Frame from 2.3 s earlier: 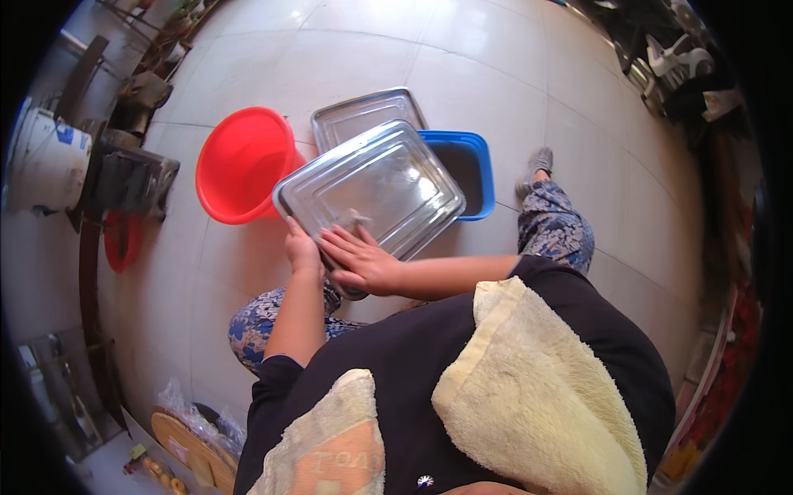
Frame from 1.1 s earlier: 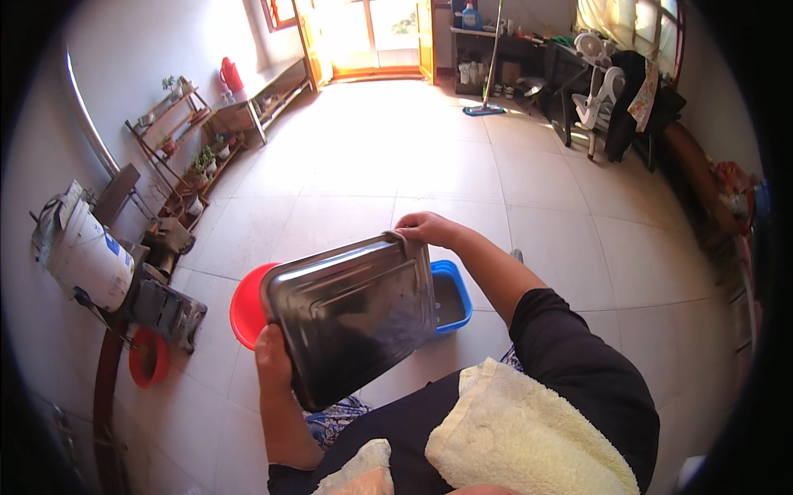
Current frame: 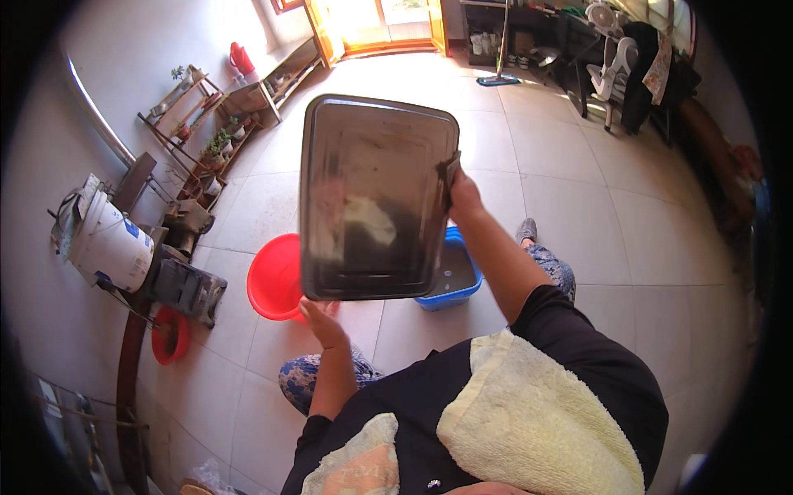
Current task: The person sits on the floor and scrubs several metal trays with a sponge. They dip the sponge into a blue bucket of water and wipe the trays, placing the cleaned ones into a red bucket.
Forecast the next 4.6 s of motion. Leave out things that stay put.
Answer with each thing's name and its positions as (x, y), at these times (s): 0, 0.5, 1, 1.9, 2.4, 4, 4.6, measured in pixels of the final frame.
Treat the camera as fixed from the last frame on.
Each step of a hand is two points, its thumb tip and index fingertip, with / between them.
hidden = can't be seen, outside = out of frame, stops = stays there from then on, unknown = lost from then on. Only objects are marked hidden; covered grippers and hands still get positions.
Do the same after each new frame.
stainless steel tray: (377, 198) (412, 268) (412, 273) (395, 303) (400, 299) (414, 318) (257, 239)
gray scouring sponge: (450, 170) (386, 209) (352, 242) (401, 258) (391, 277) (451, 275) (460, 276)
left hand: (299, 300)/(308, 287) (338, 249)/(361, 254) (345, 255)/(364, 255) (334, 284)/(352, 289) (333, 287)/(348, 290) (341, 301)/(354, 312) (267, 266)/(261, 278)
right hand: (456, 160)/(437, 165) (381, 203)/(389, 213) (353, 250)/(347, 225) (404, 257)/(408, 242) (396, 291)/(391, 275) (446, 276)/(449, 261) (459, 269)/(455, 271)

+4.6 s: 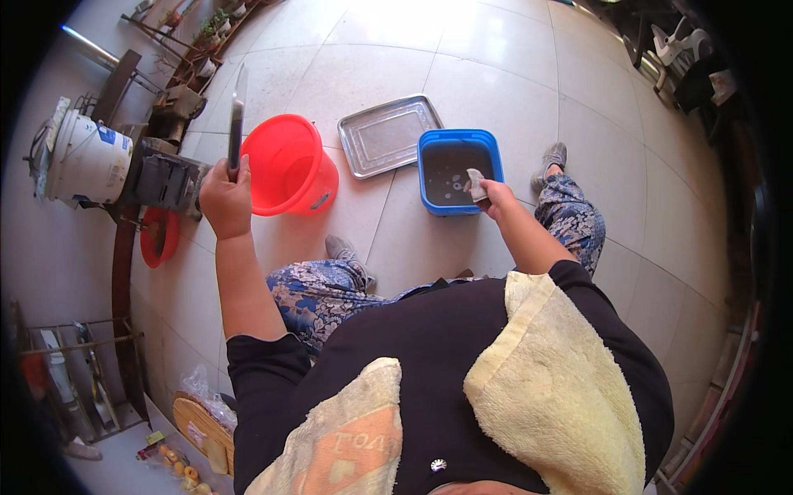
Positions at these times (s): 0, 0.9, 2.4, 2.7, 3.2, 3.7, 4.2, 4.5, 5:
stainless steel tray: (237, 124) (258, 187) (268, 163) stops
stainless steel tray: (389, 135) (389, 135) (389, 148) (387, 122) (307, 94) (373, 181) (387, 182) (398, 175) (388, 176)
gray scouring sponge: (477, 187) (488, 199) (486, 188) (482, 189) (478, 188) (476, 180) (473, 173) (400, 175) (428, 170)
left hand: (242, 162)/(234, 176) (277, 237)/(282, 216) (341, 177)/(331, 178) (338, 128)/(333, 129) (273, 155)/(278, 135) (316, 224)/(321, 213) (328, 178)/(339, 181) (342, 159)/(359, 170) (338, 174)/(347, 179)
right hand: (477, 178)/(472, 179) (488, 194)/(485, 192) (491, 187)/(487, 185) (485, 185)/(481, 182) (483, 186)/(480, 177) (465, 190)/(463, 178) (475, 173)/(471, 167) (405, 178)/(399, 160) (426, 168)/(423, 158)

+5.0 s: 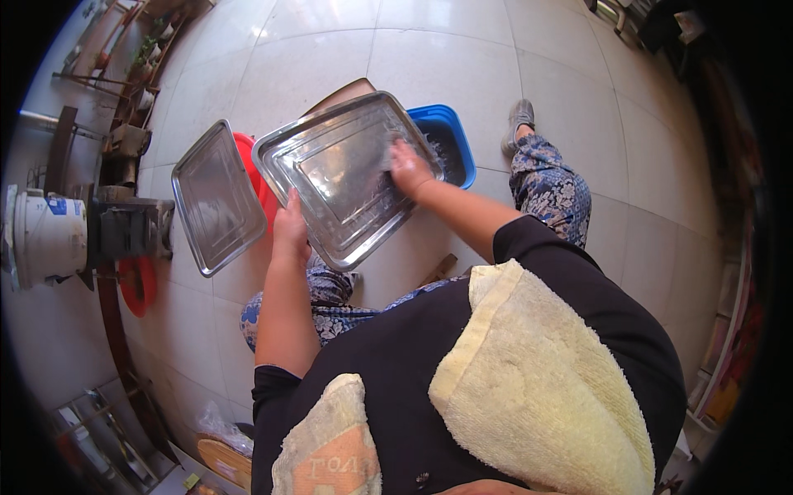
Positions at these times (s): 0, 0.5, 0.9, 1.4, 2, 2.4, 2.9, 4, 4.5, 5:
stainless steel tray: (347, 177) (343, 195) (350, 195) (342, 193) (339, 195) (341, 190) (341, 188) (331, 190) (329, 184) (334, 203)
gray scouring sponge: (388, 161) (382, 131) (307, 160) (276, 204) (320, 182) (299, 227) (344, 231) (269, 198) (284, 211) (345, 135)
left hand: (291, 191)/(303, 192) (305, 224)/(307, 207) (304, 229)/(303, 212) (298, 227)/(298, 210) (298, 230)/(300, 213) (303, 232)/(306, 218) (304, 227)/(309, 226) (307, 240)/(311, 227) (278, 205)/(299, 205) (307, 243)/(309, 221)
right hand: (385, 159)/(380, 148) (379, 142)/(376, 135) (324, 168)/(314, 162) (311, 213)/(296, 207) (346, 191)/(332, 179) (330, 235)/(318, 228) (356, 238)/(350, 228) (283, 214)/(274, 206) (296, 229)/(290, 223) (338, 143)/(331, 136)

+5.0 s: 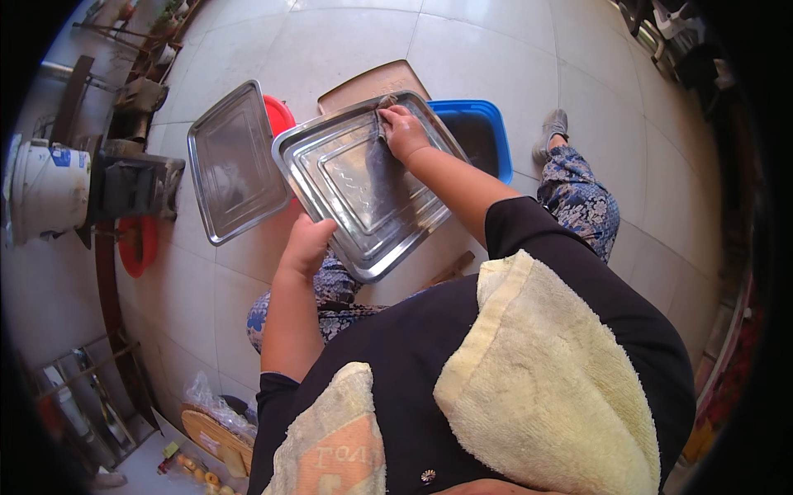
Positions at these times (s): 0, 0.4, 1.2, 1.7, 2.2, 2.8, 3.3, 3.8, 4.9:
gray scouring sponge: (384, 114) (315, 126) (407, 99) (418, 121) (417, 125) (339, 141) (287, 148) (312, 160) (277, 161)
left hand: (334, 222)/(338, 198) (327, 228)/(332, 211) (333, 230)/(343, 220) (333, 226)/(341, 212) (336, 227)/(343, 212) (338, 229)/(345, 217) (338, 227)/(342, 214) (349, 230)/(352, 210) (342, 219)/(322, 186)
right hand: (375, 121)/(369, 113) (333, 145)/(319, 138) (398, 111)/(392, 102) (408, 132)/(402, 126) (405, 136)/(398, 128) (351, 152)/(341, 145) (301, 176)/(285, 167) (318, 181)/(310, 169) (294, 163)/(268, 150)

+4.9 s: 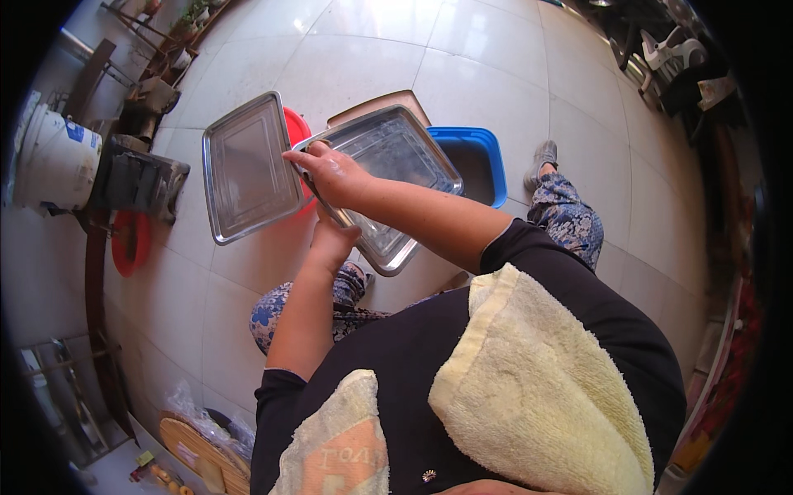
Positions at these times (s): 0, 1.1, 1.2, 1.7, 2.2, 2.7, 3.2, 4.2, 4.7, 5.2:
stainless steel tray: (375, 186) (402, 213) (400, 202) (406, 178) (428, 189) (442, 186) (430, 196) (430, 205) (429, 204) (422, 196)
gray scouring sponge: (304, 161) (368, 204) (379, 205) (457, 205) (484, 216) (394, 248) (431, 233) (424, 192) (416, 172) (380, 244)
left hand: (357, 224)/(340, 192) (339, 142)/(336, 139) (335, 143)/(333, 135) (357, 218)/(349, 191) (370, 210)/(370, 206) (371, 186)/(393, 194) (360, 198)/(381, 200) (360, 210)/(366, 218) (355, 212)/(361, 220) (349, 207)/(358, 212)
right hand: (319, 165)/(297, 150) (387, 238)/(375, 237) (397, 235)/(384, 233) (471, 226)/(461, 225) (497, 227)/(481, 213) (410, 253)/(396, 241) (452, 237)/(431, 237) (441, 210)/(429, 194) (423, 189)/(419, 177) (396, 246)/(378, 240)

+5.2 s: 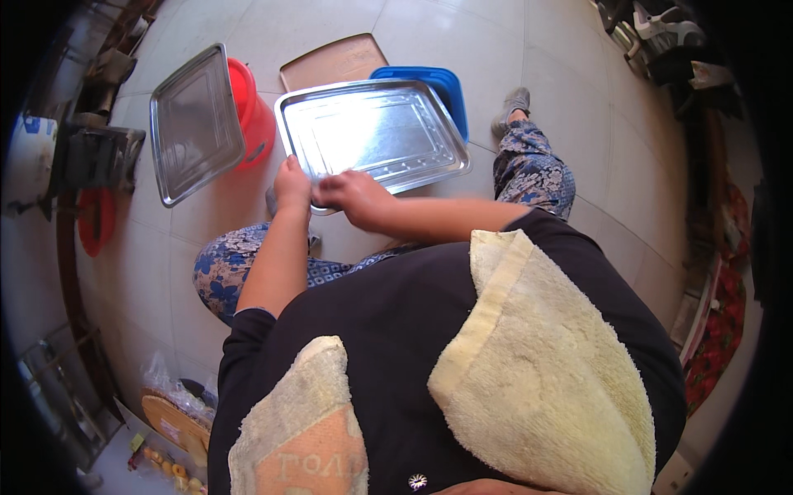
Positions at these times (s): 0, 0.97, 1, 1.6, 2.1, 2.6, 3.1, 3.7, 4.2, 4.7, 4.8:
stainless steel tray: (370, 140) (375, 137) (371, 138) (369, 142) (368, 145) (367, 145) (367, 146) (372, 150) (386, 154) (382, 146) (383, 140)
gray scouring sponge: (322, 193) (363, 157) (339, 166) (361, 164) (355, 176) (329, 172) (336, 163) (354, 107) (311, 111) (332, 179) (345, 152)
left hand: (291, 157)/(302, 161) (289, 156)/(298, 160) (288, 157)/(296, 161) (287, 162)/(293, 167) (285, 171)/(293, 176) (284, 172)/(291, 178) (286, 170)/(294, 177) (300, 167)/(301, 178) (308, 165)/(305, 174) (300, 166)/(307, 169) (309, 170)/(314, 170)
right hand: (339, 195)/(320, 189) (373, 176)/(367, 167) (359, 182)/(351, 174) (377, 182)/(365, 172) (373, 184)/(364, 177) (350, 188)/(333, 172) (358, 178)/(345, 162) (369, 122)/(358, 107) (322, 122)/(312, 114) (348, 179)/(335, 170) (348, 156)/(341, 142)

